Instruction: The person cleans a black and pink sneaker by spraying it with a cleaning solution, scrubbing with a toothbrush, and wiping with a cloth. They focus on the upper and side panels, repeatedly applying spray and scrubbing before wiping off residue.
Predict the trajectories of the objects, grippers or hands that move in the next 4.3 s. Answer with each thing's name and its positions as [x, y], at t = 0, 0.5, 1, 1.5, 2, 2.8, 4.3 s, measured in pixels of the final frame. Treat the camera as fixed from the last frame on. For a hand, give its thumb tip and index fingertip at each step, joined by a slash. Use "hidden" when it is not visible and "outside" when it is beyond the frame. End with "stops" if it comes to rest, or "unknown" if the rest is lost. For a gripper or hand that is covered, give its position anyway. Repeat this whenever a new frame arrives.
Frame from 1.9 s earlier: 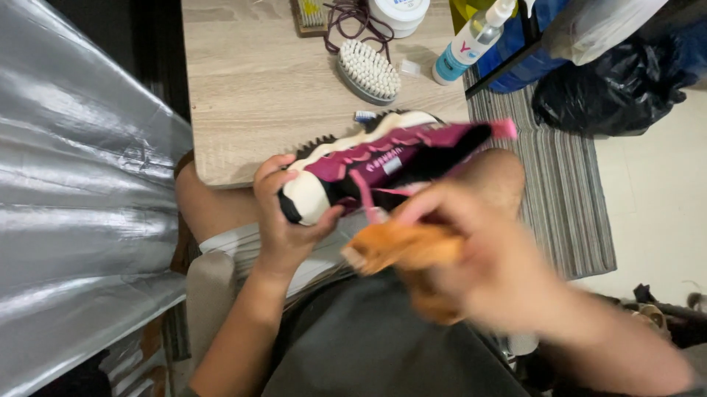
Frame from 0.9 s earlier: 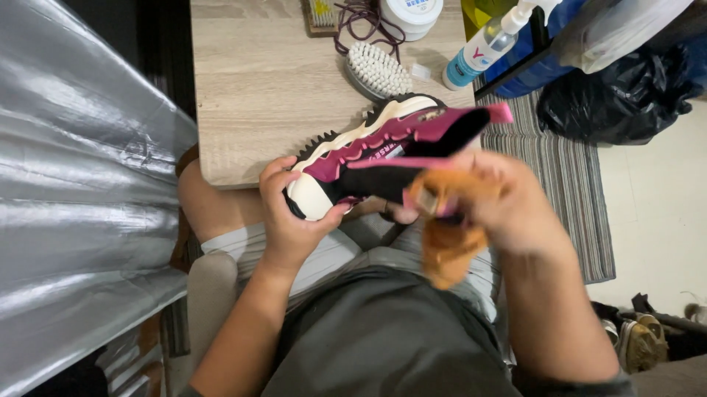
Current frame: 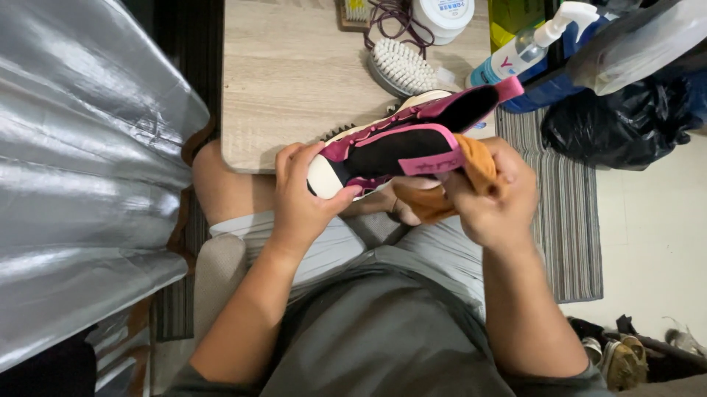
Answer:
pink, black and white sneaker: [398, 146] [407, 138] [400, 133] [397, 124] [402, 132] [388, 125] [300, 118]
orange cloth: [464, 176] [478, 162] [391, 228] [372, 188] [451, 150] [462, 167] [380, 141]
left hand: [361, 187]/[318, 143] [365, 188]/[329, 149] [355, 183]/[318, 137] [345, 182]/[302, 133] [379, 155]/[341, 114] [395, 131]/[396, 98] [273, 94]/[270, 125]
right hand: [445, 171]/[463, 159] [487, 113]/[497, 107] [392, 248]/[389, 244] [357, 199]/[370, 159] [432, 139]/[448, 127] [445, 155]/[454, 138] [376, 172]/[378, 148]

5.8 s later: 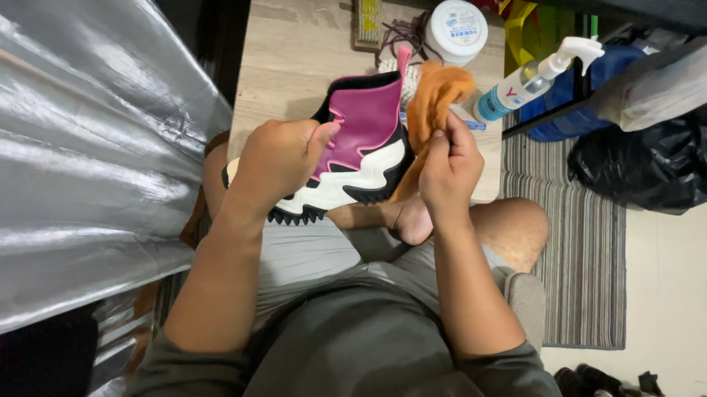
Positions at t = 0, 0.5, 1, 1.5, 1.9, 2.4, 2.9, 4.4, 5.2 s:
pink, black and white sneaker: [337, 157] [342, 155] [334, 162] [347, 163] [342, 169] [344, 181] [349, 183] [335, 173] [338, 177]
orange cloth: [433, 108] [386, 183] [362, 141] [467, 168] [396, 158] [368, 138] [434, 108] [417, 180] [471, 51]
left hand: [338, 126]/[309, 159] [339, 125]/[311, 158] [344, 129]/[319, 159] [346, 133]/[311, 164] [345, 137]/[309, 165] [349, 158]/[311, 173] [347, 158]/[307, 176] [309, 146]/[275, 178] [326, 157]/[279, 183]
right hand: [444, 135]/[440, 110] [402, 205]/[392, 198] [392, 177]/[385, 153] [493, 150]/[501, 133] [412, 178]/[404, 175] [411, 129]/[397, 141] [477, 80]/[445, 96] [421, 186]/[426, 175] [467, 79]/[444, 52]

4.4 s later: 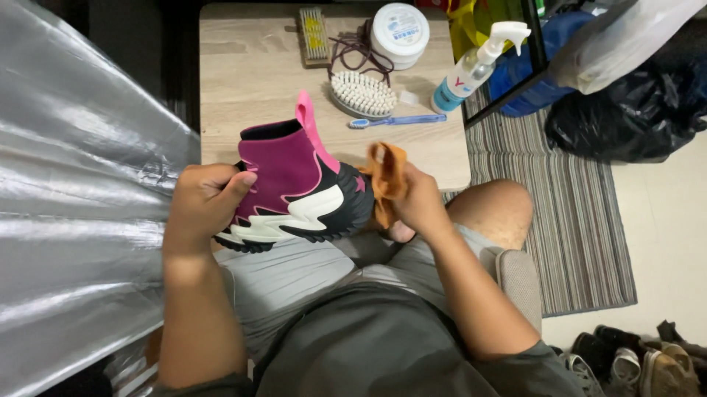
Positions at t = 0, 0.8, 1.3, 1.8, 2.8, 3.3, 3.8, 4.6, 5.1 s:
pink, black and white sneaker: [289, 193] [290, 198] [289, 187] [293, 181] [289, 175] [319, 162] [320, 166] [317, 166] [318, 174]
orange cloth: [386, 182] [381, 59] [247, 84] stops
spray bottle with blue label: [470, 74] [470, 74] [470, 74] [470, 74] [470, 74] [470, 74] [470, 74] [471, 122] [407, 216]
left hand: [258, 173]/[233, 209] [275, 181]/[235, 214] [269, 173]/[238, 208] [277, 152]/[258, 188] [284, 188]/[302, 206] [330, 212]/[313, 134] [336, 198]/[322, 113] [331, 193]/[319, 106] [346, 198]/[317, 116]
right hand: [386, 188]/[389, 176] [382, 86]/[353, 66] [374, 108]/[368, 97] [412, 169]/[407, 161] [344, 205]/[371, 154] [378, 170]/[386, 122] [447, 132]/[439, 128] [470, 99]/[505, 62] [379, 197]/[377, 186]

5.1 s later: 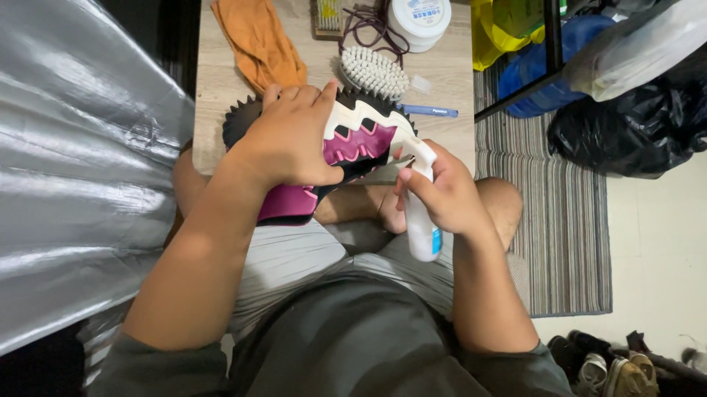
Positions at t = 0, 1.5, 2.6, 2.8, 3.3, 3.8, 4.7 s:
pink, black and white sneaker: [325, 149] [304, 151] stops
spray bottle with blue label: [420, 201] [475, 58] stops
blue toothbrush: [422, 110] [422, 110] [419, 158] [395, 169] [399, 161] [393, 162] [379, 169]
left hand: [352, 177]/[329, 87] [297, 164]/[303, 97] [309, 160]/[318, 108] [309, 159]/[316, 108] [310, 159]/[315, 116] [310, 160]/[316, 115] [309, 172]/[320, 104]
right hand: [390, 179]/[388, 168] [481, 23]/[514, 5] [428, 182]/[419, 162] [408, 190]/[404, 171] [409, 184]/[405, 173] [406, 184]/[399, 174] [396, 187]/[389, 183]

